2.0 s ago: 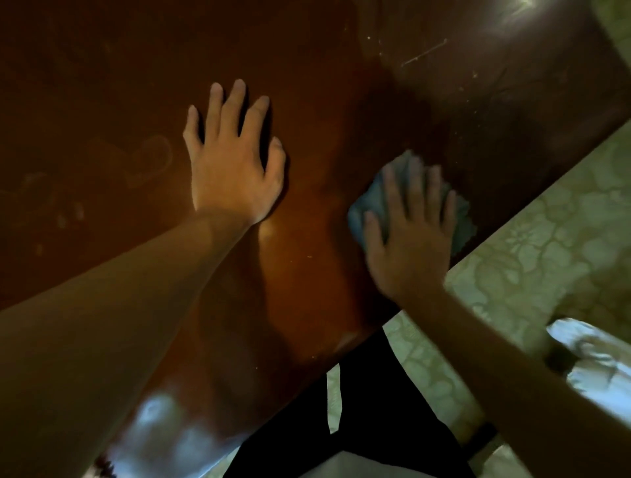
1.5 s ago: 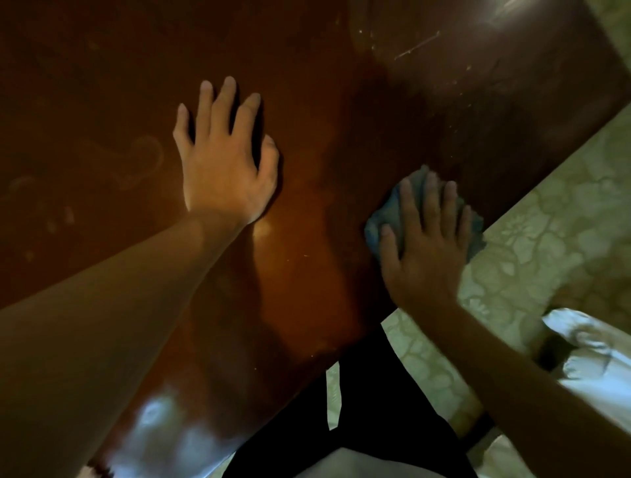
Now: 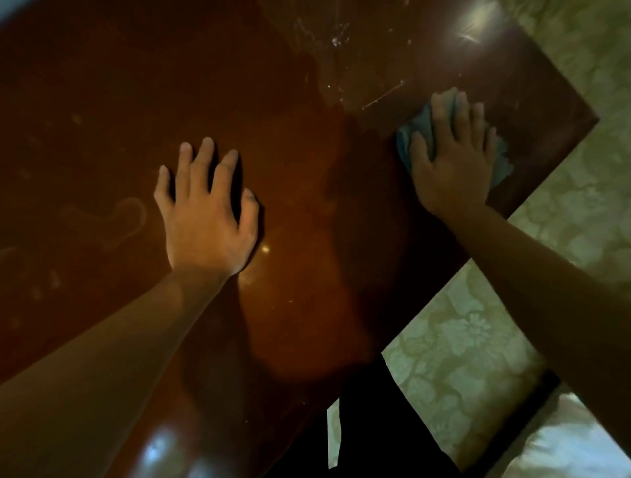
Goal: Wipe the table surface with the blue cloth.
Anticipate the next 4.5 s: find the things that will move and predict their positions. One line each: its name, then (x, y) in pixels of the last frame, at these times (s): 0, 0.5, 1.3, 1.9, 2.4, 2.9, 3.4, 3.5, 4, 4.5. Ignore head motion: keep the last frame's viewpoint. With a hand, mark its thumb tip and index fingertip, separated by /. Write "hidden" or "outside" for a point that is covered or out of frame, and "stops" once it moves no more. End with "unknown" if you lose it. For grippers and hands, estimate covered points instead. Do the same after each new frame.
blue cloth: (453, 144) (419, 136) (362, 125) (342, 109) (360, 56) (374, 48) (344, 67) (381, 25) (353, 39) (327, 58)
left hand: (246, 186)/(225, 152) (244, 186)/(225, 153) (245, 186)/(225, 152) (245, 185)/(225, 151) (248, 168)/(219, 135) (243, 102)/(214, 64) (250, 65)/(219, 37) stops
right hand: (417, 135)/(441, 97) (378, 135)/(396, 91) (323, 121)/(343, 79) (302, 110)/(316, 68) (323, 60)/(331, 20) (333, 52)/(342, 8) (307, 74)/(307, 35) (340, 35)/outside (315, 48)/(314, 2) (290, 71)/(285, 31)

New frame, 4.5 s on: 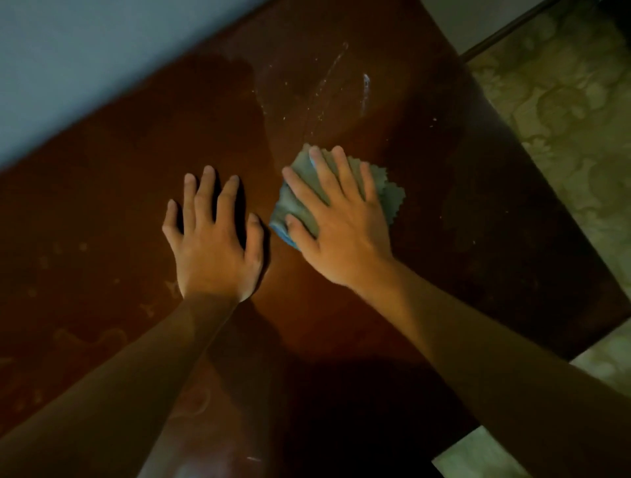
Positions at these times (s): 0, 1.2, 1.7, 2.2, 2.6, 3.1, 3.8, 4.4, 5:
blue cloth: (333, 203) (364, 123) (360, 116) (352, 112) (307, 149) (286, 145) (312, 106) (277, 114) (282, 54)
right hand: (292, 215)/(295, 171) (316, 129)/(329, 86) (315, 123)/(327, 79) (309, 117)/(316, 75) (269, 168)/(268, 125) (245, 161)/(244, 118) (274, 116)/(274, 74) (239, 125)/(238, 79) (241, 66)/(243, 21)

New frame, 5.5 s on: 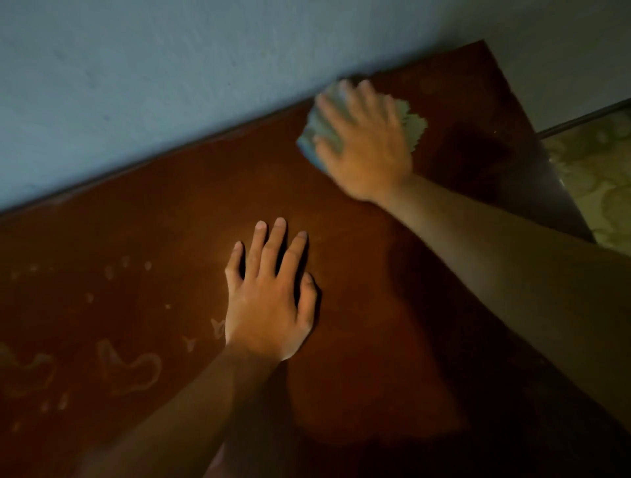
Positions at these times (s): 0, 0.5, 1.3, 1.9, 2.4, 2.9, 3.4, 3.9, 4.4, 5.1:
blue cloth: (359, 130) (436, 109) (437, 178) (445, 234) (506, 227) (529, 221) (549, 243) (528, 293) (515, 333) (615, 338)
left hand: (305, 272)/(297, 234) (353, 258)/(345, 217) (352, 259)/(343, 220) (353, 258)/(344, 217) (354, 258)/(345, 217) (354, 257)/(345, 217) (356, 257)/(346, 215) (357, 259)/(346, 217) (384, 283)/(377, 238) (455, 394)/(454, 344)
right hand: (321, 138)/(327, 96) (398, 113)/(405, 75) (398, 179)/(411, 139) (402, 233)/(418, 191) (458, 218)/(485, 179) (479, 213)/(508, 175) (502, 235)/(528, 196) (477, 285)/(498, 239) (467, 326)/(489, 280) (575, 316)/(612, 282)

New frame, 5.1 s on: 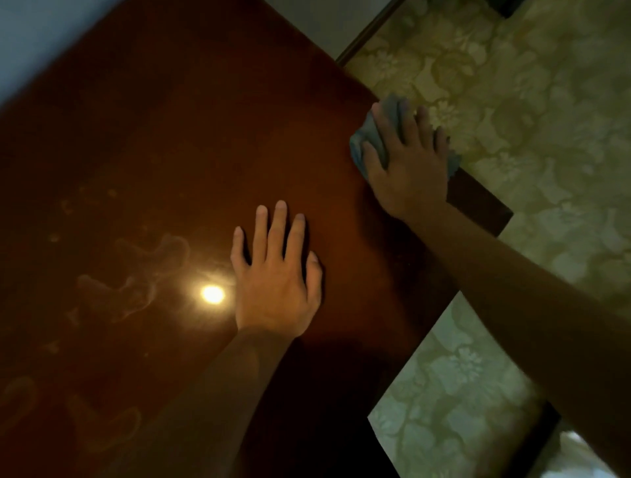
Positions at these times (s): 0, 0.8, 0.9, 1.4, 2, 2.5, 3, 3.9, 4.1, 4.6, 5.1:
blue cloth: (401, 147) (381, 276) (401, 252) (392, 268) (395, 302) (386, 314) (401, 280) (197, 345) (190, 236) (113, 296) (81, 302)
left hand: (308, 251)/(294, 215) (309, 251)/(291, 214) (310, 251)/(292, 214) (311, 252)/(293, 214) (310, 252)/(292, 213) (311, 251)/(292, 214) (310, 252)/(293, 216) (83, 377)/(58, 354) (39, 413)/(5, 393) (18, 442)/outside (20, 438)/outside
right hand: (368, 145)/(382, 106) (343, 285)/(348, 241) (363, 261)/(368, 217) (355, 275)/(360, 232) (358, 310)/(363, 266) (352, 318)/(368, 273) (363, 281)/(381, 237) (168, 387)/(150, 341) (151, 264)/(145, 213) (86, 340)/(60, 298) (51, 345)/(25, 305)

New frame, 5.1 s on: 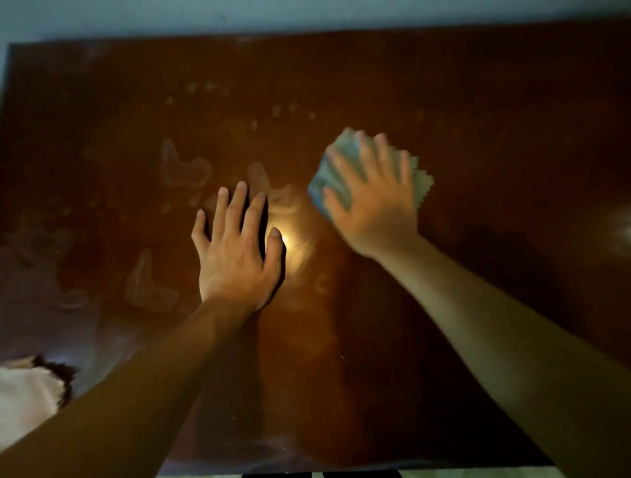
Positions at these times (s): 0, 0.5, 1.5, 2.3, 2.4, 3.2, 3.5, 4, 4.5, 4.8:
blue cloth: (368, 182) (337, 170) (222, 115) (257, 88) (307, 62) (157, 69) (36, 182) (30, 161) (67, 86) (88, 88)
left hand: (273, 226)/(256, 194) (276, 228)/(256, 196) (276, 230)/(256, 198) (275, 229)/(254, 194) (275, 229)/(255, 196) (114, 232)/(115, 205) outside (6, 276)/outside stops
right hand: (329, 190)/(335, 153) (300, 178)/(308, 139) (183, 124)/(178, 90) (220, 100)/(221, 66) (270, 67)/(281, 33) (118, 76)/(124, 40) outside outside (22, 99)/(33, 63) (46, 102)/(58, 65)

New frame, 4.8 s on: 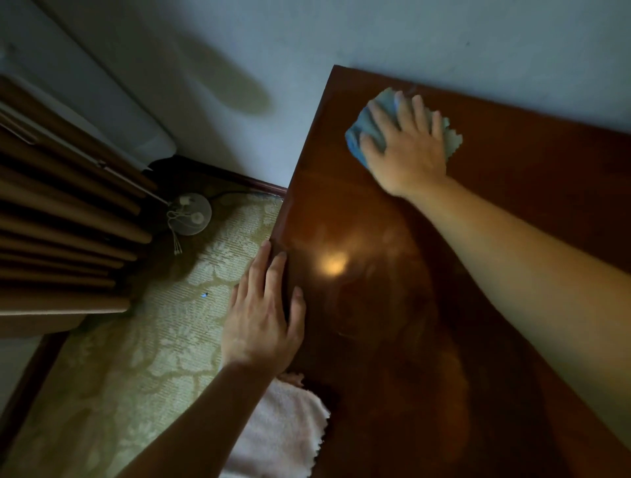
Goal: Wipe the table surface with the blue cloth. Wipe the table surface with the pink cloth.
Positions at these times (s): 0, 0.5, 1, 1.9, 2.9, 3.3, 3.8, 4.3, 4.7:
blue cloth: (400, 132) (323, 226) (351, 294) (511, 240) (510, 471) (387, 343) (281, 322) (284, 330) (284, 330)
pink cloth: (273, 434) (273, 434) (273, 434) (273, 434) (273, 434) (263, 440) (267, 442) (395, 452) (403, 430)
left hand: (298, 289)/(279, 256) (296, 287)/(274, 257) (294, 284)/(276, 253) (413, 302)/(402, 272) (349, 442)/(331, 394) (269, 449)/(247, 390) (273, 450)/(250, 391) outside/(385, 413) (303, 274)/(297, 242)
right hand: (365, 135)/(376, 103) (284, 246)/(286, 205) (313, 313)/(312, 268) (474, 245)/(482, 204) outside/(469, 428) (346, 361)/(348, 311) (246, 335)/(245, 286) (441, 477)/(434, 432) (354, 411)/(371, 355)

